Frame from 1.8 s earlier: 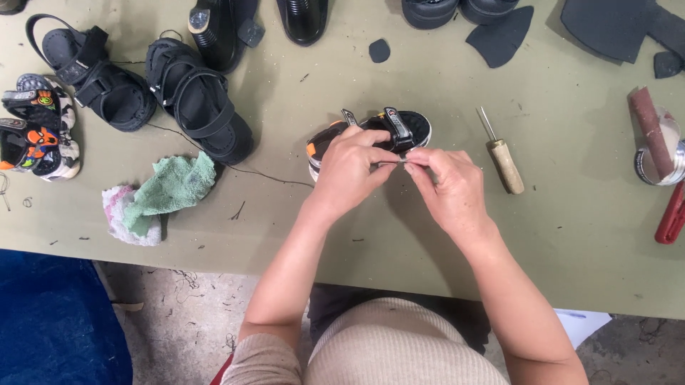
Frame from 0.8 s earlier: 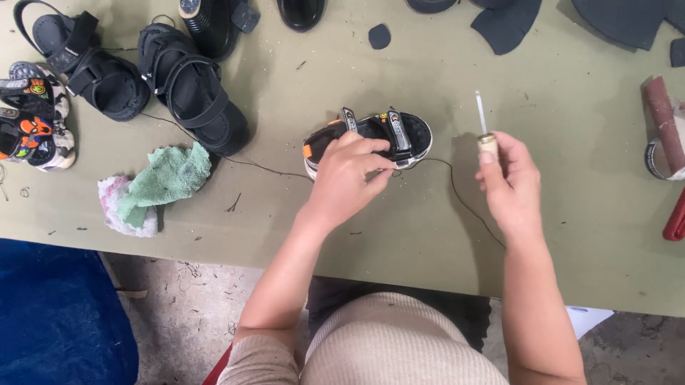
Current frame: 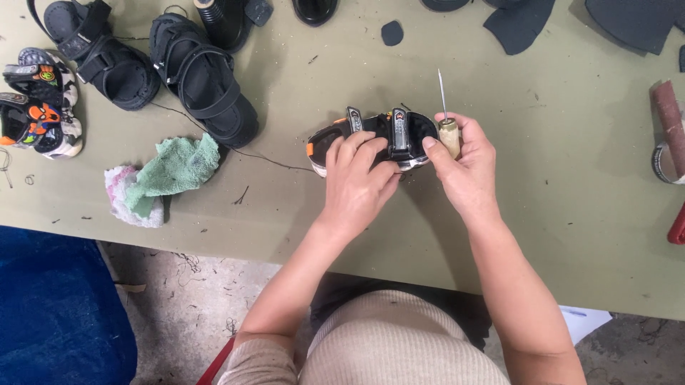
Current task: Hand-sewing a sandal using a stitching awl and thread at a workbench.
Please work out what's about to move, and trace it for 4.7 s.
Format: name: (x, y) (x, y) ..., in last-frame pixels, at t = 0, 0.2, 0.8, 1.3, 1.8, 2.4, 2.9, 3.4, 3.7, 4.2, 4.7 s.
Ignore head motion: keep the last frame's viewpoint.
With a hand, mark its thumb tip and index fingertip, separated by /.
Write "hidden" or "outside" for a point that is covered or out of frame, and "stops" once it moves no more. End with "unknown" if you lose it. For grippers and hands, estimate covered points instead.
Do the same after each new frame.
black and orange child's sandal: (372, 141) (372, 140) (373, 141) (374, 139) (373, 139) (370, 137) (350, 137) (373, 158) (373, 155) (380, 152) (382, 151)
wooden-handled stitching awl: (448, 132) (448, 131) (446, 134) (452, 188) (433, 200) (439, 199) (446, 178) (444, 141) (448, 138) (459, 199) (452, 211)
left hand: (395, 173)/(393, 168) (398, 168)/(394, 160) (394, 163)/(406, 133) (396, 158)/(405, 135) (390, 153)/(421, 142) (393, 148)/(414, 129) (380, 143)/(390, 133) (400, 173)/(426, 155) (405, 161)/(414, 147) (407, 147)/(412, 141) (408, 146)/(414, 140)
right hand: (430, 141)/(437, 120) (430, 140)/(435, 122) (429, 141)/(435, 122) (453, 195)/(445, 177) (436, 209)/(430, 176) (439, 206)/(434, 180) (435, 182)/(445, 156) (434, 155)/(441, 124) (435, 149)/(439, 120) (456, 205)/(454, 173) (443, 219)/(439, 187)

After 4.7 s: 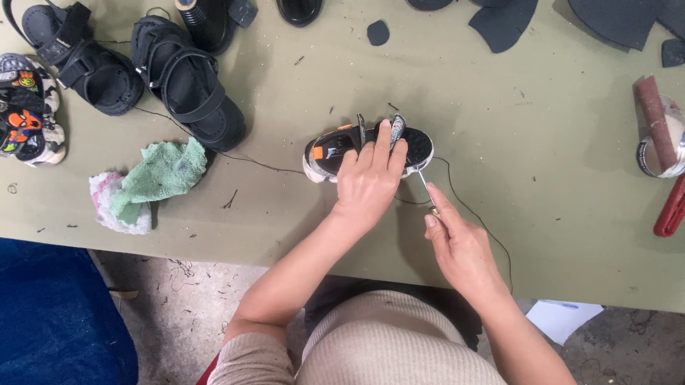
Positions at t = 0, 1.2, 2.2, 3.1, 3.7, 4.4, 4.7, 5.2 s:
wooden-handled stitching awl: (437, 212) (438, 203) (433, 197) (428, 194) (424, 184) (427, 188) (432, 186) (424, 185)
left hand: (395, 146)/(400, 140) (398, 153)/(403, 148) (390, 153)/(397, 142) (381, 158)/(395, 140) (385, 155)/(394, 137) stops
right hand: (431, 219)/(426, 187) (438, 204)/(428, 177) (427, 207)/(427, 180) (427, 200)/(422, 170) (423, 189)/(421, 161) (422, 196)/(419, 165) (434, 186)/(423, 166) (417, 189)/(421, 172)

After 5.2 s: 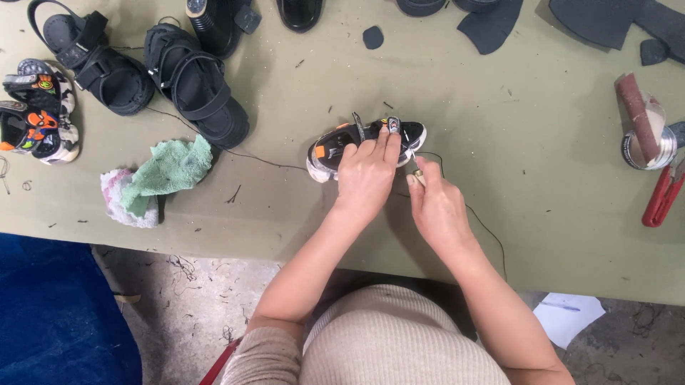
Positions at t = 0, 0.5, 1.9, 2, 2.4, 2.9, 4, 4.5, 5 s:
black and orange child's sandal: (366, 149) (367, 143) (365, 138) (366, 138) (366, 140) (364, 137) (365, 147) (352, 143) (347, 140)
wooden-handled stitching awl: (420, 176) (415, 175) (413, 165) (413, 165) (411, 169) (394, 198) stops
left hand: (386, 146)/(393, 135) (385, 141)/(394, 136) (389, 147)/(392, 119) (389, 147)/(392, 120) (390, 146)/(392, 122) (387, 144)/(391, 118) (385, 163)/(400, 129) (370, 161)/(380, 122) (367, 158)/(374, 120)
right hand: (413, 179)/(417, 163) (419, 174)/(410, 164) (424, 174)/(411, 146) (422, 176)/(412, 145) (422, 172)/(410, 147) (473, 153)/(473, 139) (448, 172)/(446, 171) (408, 159)/(407, 153) (469, 137)/(470, 135)

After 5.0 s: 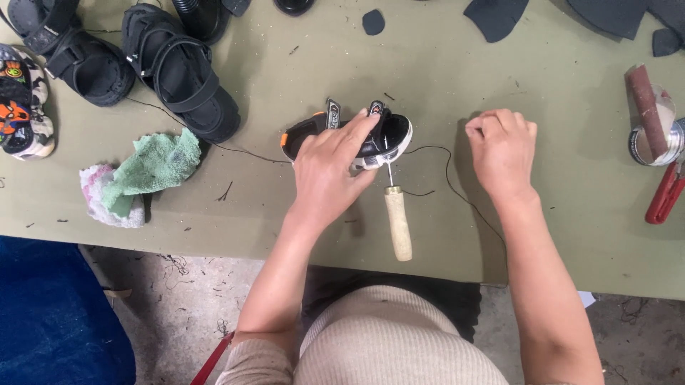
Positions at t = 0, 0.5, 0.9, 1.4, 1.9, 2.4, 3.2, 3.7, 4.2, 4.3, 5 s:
black and orange child's sandal: (347, 139) (347, 140) (361, 147) (363, 152) stops
length of black thread: (447, 174) (436, 141) (486, 133) (505, 140) (471, 151) (481, 148) (493, 148) (498, 152) (499, 153) (494, 153) (486, 162)
left hand: (368, 158)/(377, 119) (366, 162)/(375, 120) (374, 166)/(392, 130) (385, 166)/(403, 138) (386, 165)/(399, 149) (396, 172)/(401, 159) (394, 171)/(402, 152) (390, 169)/(400, 152) (390, 171)/(399, 162) (389, 171)/(399, 161) (393, 185)/(401, 164)
right hand: (473, 133)/(475, 131) (446, 145)/(442, 137) (493, 142)/(495, 124) (437, 153)/(439, 153) (438, 154)/(439, 152) (423, 157)/(423, 154) (419, 157)/(415, 151) (417, 158)/(412, 154) (420, 158)/(416, 153) (423, 155)/(420, 148) (428, 174)/(428, 173)

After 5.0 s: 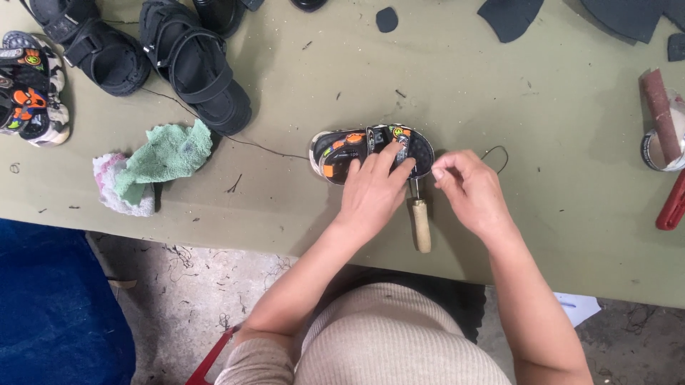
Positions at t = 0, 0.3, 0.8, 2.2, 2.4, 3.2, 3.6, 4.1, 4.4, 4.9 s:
black and orange child's sandal: (371, 154) (369, 144) (376, 116) (424, 121) stops
wooden-handled stitching awl: (421, 218) (427, 190) (427, 176) (475, 195) stops
length of black thread: (503, 150) (498, 163) (486, 178) (496, 203) stops
left hand: (401, 183)/(410, 162) (398, 167)/(403, 149) (406, 144)/(404, 122) (456, 145)/(462, 136) (455, 146)/(460, 139) (448, 153)/(459, 134) (450, 151)/(464, 134) (449, 149)/(459, 132) (450, 147)/(458, 132) (449, 147)/(454, 136)
right hand: (436, 173)/(436, 172) (426, 200)/(427, 199) (413, 194)/(410, 189) (498, 165)/(494, 165) (498, 131)/(497, 131) (485, 128)/(480, 124) (485, 112)/(482, 112) (481, 129)/(476, 129) (485, 141)/(482, 140) (483, 138)/(480, 135)

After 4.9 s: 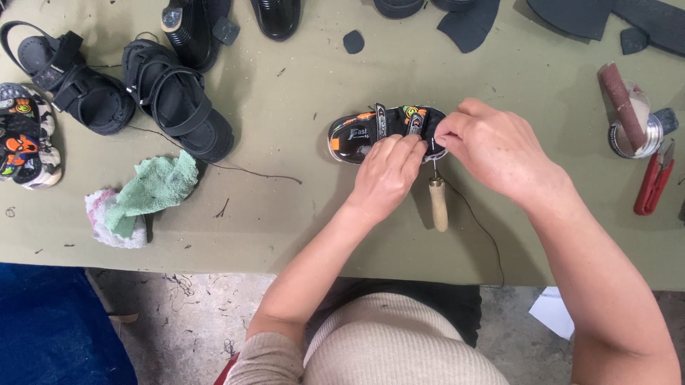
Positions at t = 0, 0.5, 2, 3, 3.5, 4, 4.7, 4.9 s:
wooden-handled stitching awl: (438, 198) (438, 198) (438, 198) (438, 198) (438, 198) (445, 176) (446, 196) (449, 202)
length of black thread: (466, 201) (464, 199) (464, 200) (464, 200) (470, 210) (457, 154) hidden hidden
left hand: (418, 153)/(422, 142) (419, 156)/(421, 146) (421, 156)/(423, 147) (419, 155)/(423, 146) (421, 145)/(423, 135) (422, 138)/(425, 132) (412, 147)/(424, 133) (411, 147)/(423, 133)
right hand: (448, 142)/(445, 139) (433, 137)/(433, 137) (439, 144)/(437, 139) (451, 142)/(468, 154) (452, 160)/(451, 156) (427, 171)/(444, 161) (440, 174)/(430, 172) (445, 174)/(431, 175)

